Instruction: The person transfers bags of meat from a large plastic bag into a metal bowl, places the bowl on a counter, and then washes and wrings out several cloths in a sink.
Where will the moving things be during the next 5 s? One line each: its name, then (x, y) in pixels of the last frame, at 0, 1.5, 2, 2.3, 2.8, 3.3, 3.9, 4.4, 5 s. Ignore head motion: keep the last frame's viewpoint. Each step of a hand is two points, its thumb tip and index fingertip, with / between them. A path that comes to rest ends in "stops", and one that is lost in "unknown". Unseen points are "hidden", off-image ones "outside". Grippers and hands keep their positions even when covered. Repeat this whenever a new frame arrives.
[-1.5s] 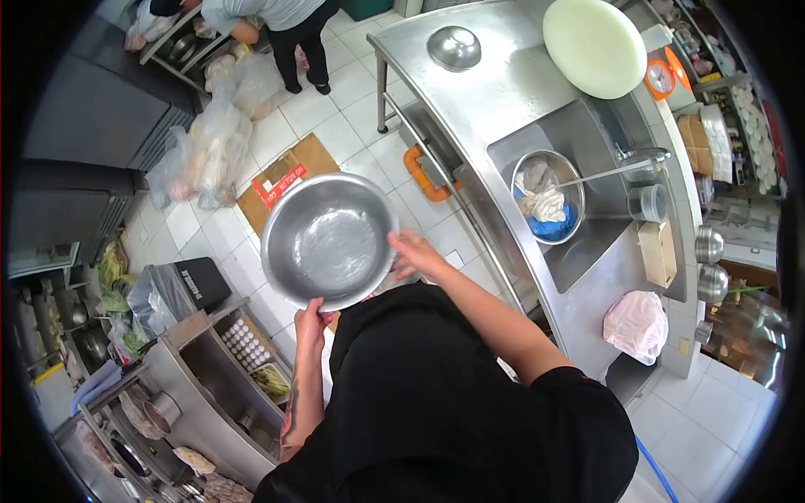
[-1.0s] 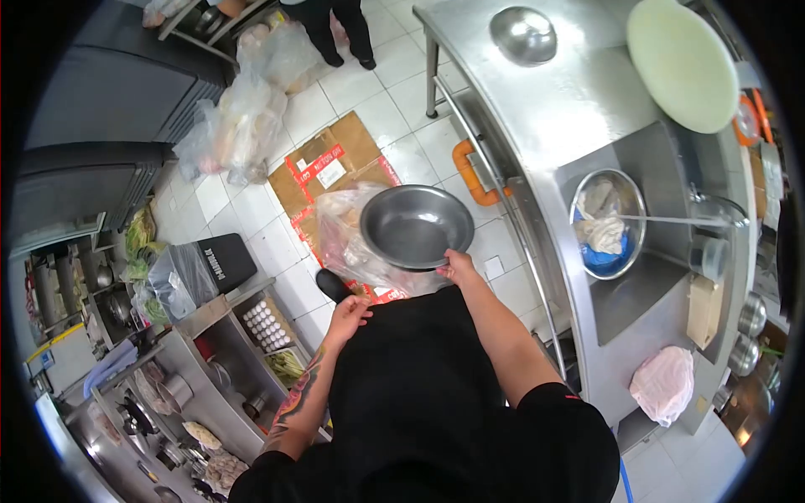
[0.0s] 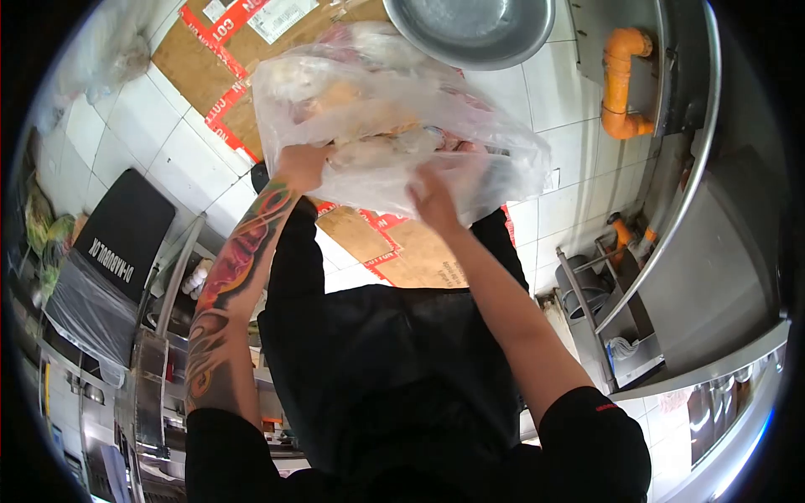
large clear plastic bag: (392, 128) (409, 153) (405, 154) (399, 158) (396, 164) (406, 160) (399, 156) (404, 161) (379, 160)
lumpy white meat packet: hidden (452, 135) (485, 41) stops
small white meat packet: hidden hidden hidden hidden hidden hidden hidden (450, 231) (461, 6)
left hand: (324, 160)/(330, 152) (452, 157)/(452, 126) (383, 201)/(386, 192) (373, 229)/(366, 216) (386, 215)/(382, 214) (392, 215)/(385, 207) (411, 225)/(399, 217) (348, 172)/(340, 180) (369, 175)/(354, 154)
right hand: (412, 191)/(414, 182) (486, 108)/(494, 86) (441, 177)/(441, 167) (411, 247)/(422, 245) (401, 208)/(401, 203) (494, 216)/(479, 188) (445, 208)/(443, 204) (470, 232)/(466, 213) (382, 170)/(392, 162)

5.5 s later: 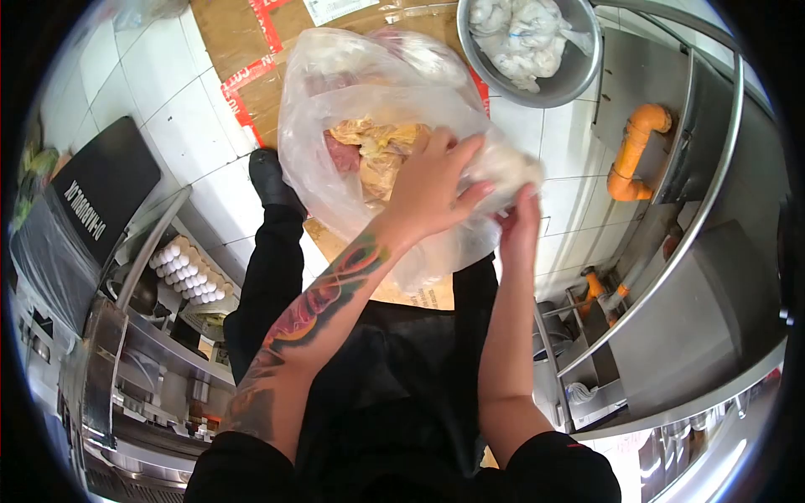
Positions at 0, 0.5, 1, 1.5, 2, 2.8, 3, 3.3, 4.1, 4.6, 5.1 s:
large clear plastic bag: (390, 153) (402, 154) (413, 134) (396, 120) (412, 125) (412, 125) (412, 125) (392, 128) (368, 135) (391, 146) (392, 147)
off-white meat packet: (501, 170) (502, 33) stops
white meat packet: hidden hidden (425, 105) (430, 113) (428, 140) (566, 23) hidden hidden hidden hidden hidden
plump white meat packet: (333, 55) (333, 55) (333, 55) (333, 55) (334, 70) (556, 127) (604, 50) outside outside outside hidden
white packet with blue print: hidden hidden hidden hidden hidden hidden hidden hidden hidden (474, 171) (564, 32)
left hand: (477, 180)/(469, 133) (393, 125)/(381, 112) (368, 100)/(367, 88) (337, 37)/(338, 23) (330, 91)/(318, 69) (485, 166)/(485, 113) (425, 139)/(426, 109) (366, 67)/(355, 64) (271, 192)/(279, 179) (334, 245)/(344, 237) (343, 243)/(361, 228)
right hand: (526, 179)/(513, 168) (428, 143)/(423, 135) (440, 111)/(454, 99) (425, 109)/(440, 103) (447, 154)/(460, 133) (614, 125)/(575, 86) (646, 70)/(610, 29) (428, 96)/(410, 110) (417, 66)/(421, 57) (481, 173)/(479, 137) (585, 60)/(592, 54)

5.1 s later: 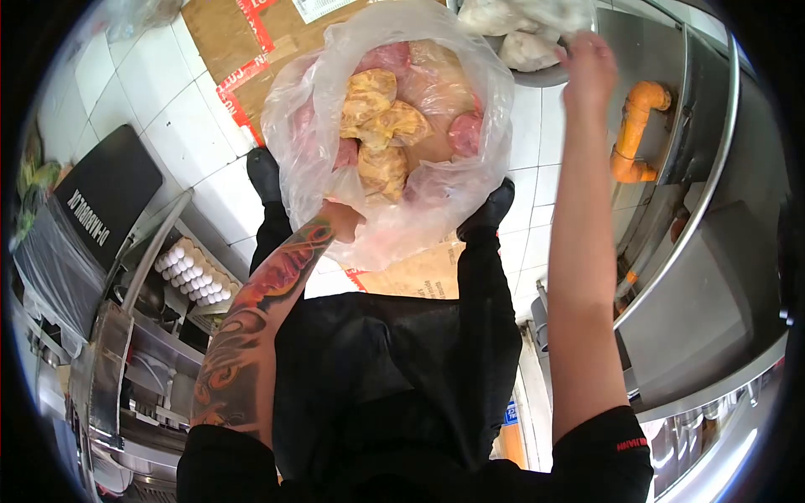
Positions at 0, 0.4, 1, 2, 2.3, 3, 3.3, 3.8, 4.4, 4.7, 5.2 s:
large clear plastic bag: (387, 136) (391, 138) (374, 117) (488, 70) (488, 70) (374, 118) (374, 116) (438, 150) (384, 126) (447, 118) (447, 118)
white packet with blue print: (556, 13) (571, 27) stops
red meat packet: (465, 133) (465, 133) (467, 133) (570, 4) outside stops
red meat packet: (325, 74) (325, 74) (325, 74) (397, 99) (597, 76) (545, 26) stops
red meat packet: (386, 58) (386, 58) (386, 58) (386, 58) (386, 58) (391, 54) (369, 71) (543, 202) (575, 258) (599, 114) (565, 74)
red meat packet: hidden hidden hidden hidden (325, 117) (325, 117) (327, 138) (339, 155) (355, 180) (367, 197) (583, 173)
left hand: (344, 235)/(362, 220) (351, 231)/(364, 219) (277, 84)/(267, 58) (409, 125)/(401, 88) (607, 134)/(609, 70) (307, 178)/(303, 164) (331, 135)/(328, 113) (333, 192)/(327, 173) (247, 130)/(251, 120) (323, 214)/(323, 210) (547, 205)/(546, 195)
right hand: (576, 35)/(582, 28) (460, 192)/(465, 188) (463, 140)/(472, 117) (583, 28)/(573, 16) (623, 53)/(619, 32) (373, 52)/(397, 44) (371, 64)/(389, 59) (546, 219)/(550, 187) (598, 281)/(596, 244) (628, 106)/(630, 100) (614, 132)/(596, 108)

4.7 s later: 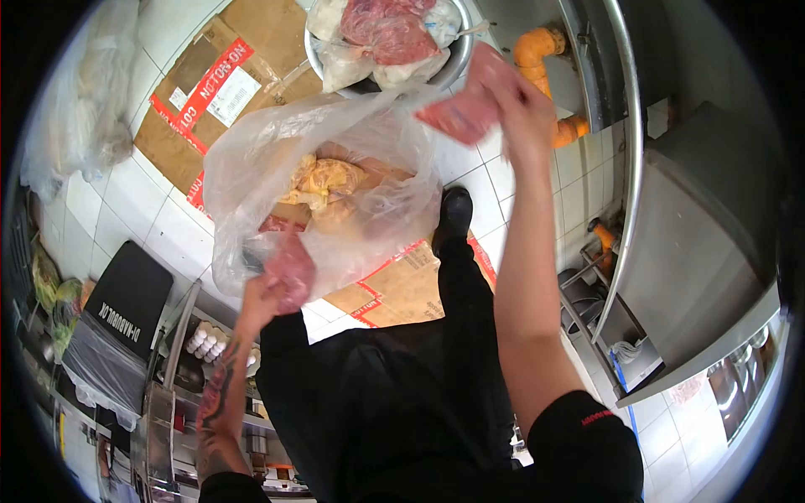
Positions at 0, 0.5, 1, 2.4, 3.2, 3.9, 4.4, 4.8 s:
large clear plastic bag: (321, 195) (321, 195) (321, 195) (335, 189) (316, 194) (316, 194) (303, 193) (325, 182)
red meat packet: (472, 101) (448, 73) stops
red meat packet: (289, 267) (402, 195) (420, 25) (431, 26) (431, 26) hidden hidden hidden
red meat packet: hidden hidden hidden (378, 236) (355, 64) (362, 87) stops
red meat packet: hidden hidden hidden hidden (337, 253) (407, 30) (412, 43) (412, 43)
pale pink meat packet: hidden hidden hidden (409, 200) (409, 200) (409, 200) (415, 201) (430, 193)
left hand: (283, 282)/(284, 277) (415, 227)/(414, 216) (398, 209)/(405, 187) (292, 224)/(291, 217) (330, 263)/(325, 245) (365, 213)/(365, 199) (287, 134)/(286, 117) (298, 214)/(297, 204)
right hand: (488, 79)/(498, 67) (458, 123)/(450, 103) (402, 55)/(410, 31) (390, 233)/(379, 220) (365, 89)/(367, 56) (387, 77)/(391, 56) (412, 208)/(421, 203) (421, 203)/(452, 193)

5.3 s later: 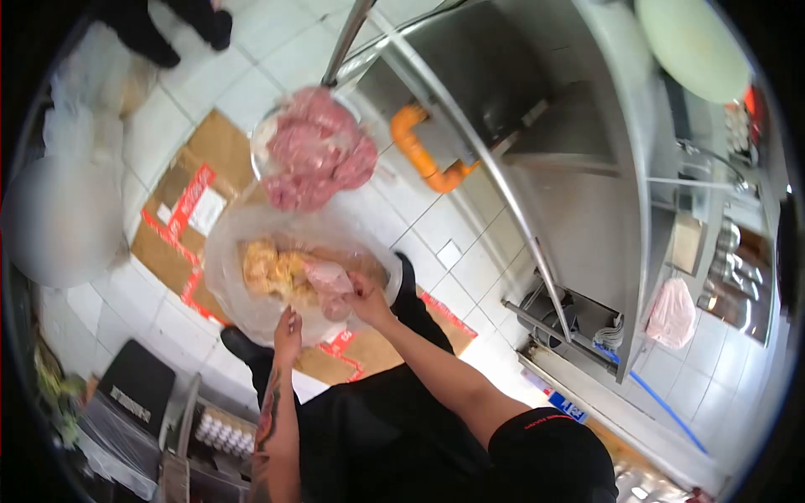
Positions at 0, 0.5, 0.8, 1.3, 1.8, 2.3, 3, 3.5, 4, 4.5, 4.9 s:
large clear plastic bag: (299, 270) (301, 281) (289, 272) (282, 266) (287, 268) (294, 270) stops
pale pink meat packet: (330, 282) (669, 72) (635, 38) stops
bagged yellow chicken: (268, 268) (268, 268) (268, 268) (268, 268) (268, 268) (270, 265) (277, 267) (644, 355) (638, 346) stops
bagged yellow chicken: (295, 296) (295, 296) (295, 296) (295, 296) (295, 296) (298, 293) (346, 284) (665, 368) (648, 350) hidden hidden
left hand: (298, 313)/(289, 302) (273, 318)/(266, 308) (266, 323)/(257, 313) (293, 306)/(283, 288) (272, 303)/(270, 302) (283, 281)/(281, 254) (278, 294)/(274, 282) (648, 385)/(650, 356) (641, 378)/(651, 366) (373, 333)/(374, 314) (246, 344)/(219, 344)
right hand: (344, 295)/(343, 270) (694, 106)/(681, 88) (681, 102)/(664, 74) (317, 278)/(313, 273) (315, 294)/(315, 289) (294, 309)/(304, 282) (350, 291)/(360, 271) (648, 376)/(653, 362) (644, 360)/(644, 357) (616, 352)/(611, 339) (367, 286)/(371, 265)

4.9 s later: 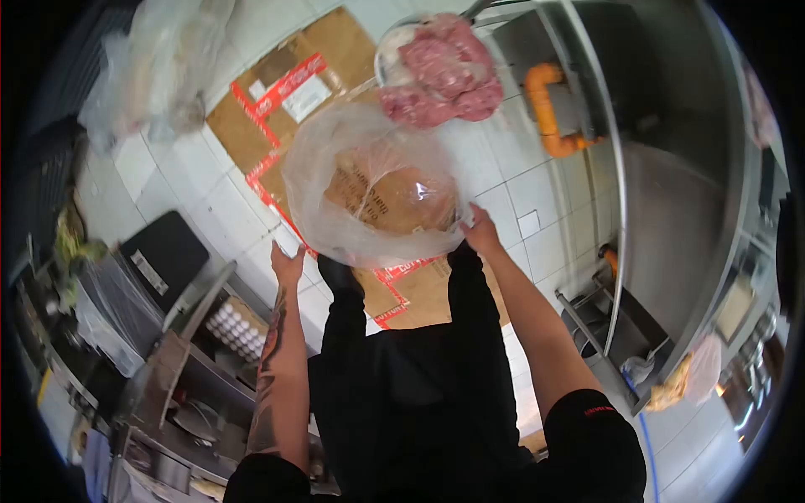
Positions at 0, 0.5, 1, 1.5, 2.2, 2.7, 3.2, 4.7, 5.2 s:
large clear plastic bag: (375, 186) (377, 191) (379, 206) (317, 250) (51, 331) (56, 374) (128, 320) hidden hidden
red meat packet: (415, 106) (415, 106) (415, 106) (415, 106) (415, 106) (415, 106) (415, 106) (415, 106) (371, 113)
left hand: (305, 242)/(274, 235) (348, 214)/(342, 211) (345, 224)/(355, 213) (237, 473)/(226, 428) unknown
right hand: (461, 220)/(472, 201) (396, 218)/(404, 216) (383, 278)/(379, 253) (407, 396)/(430, 299) unknown

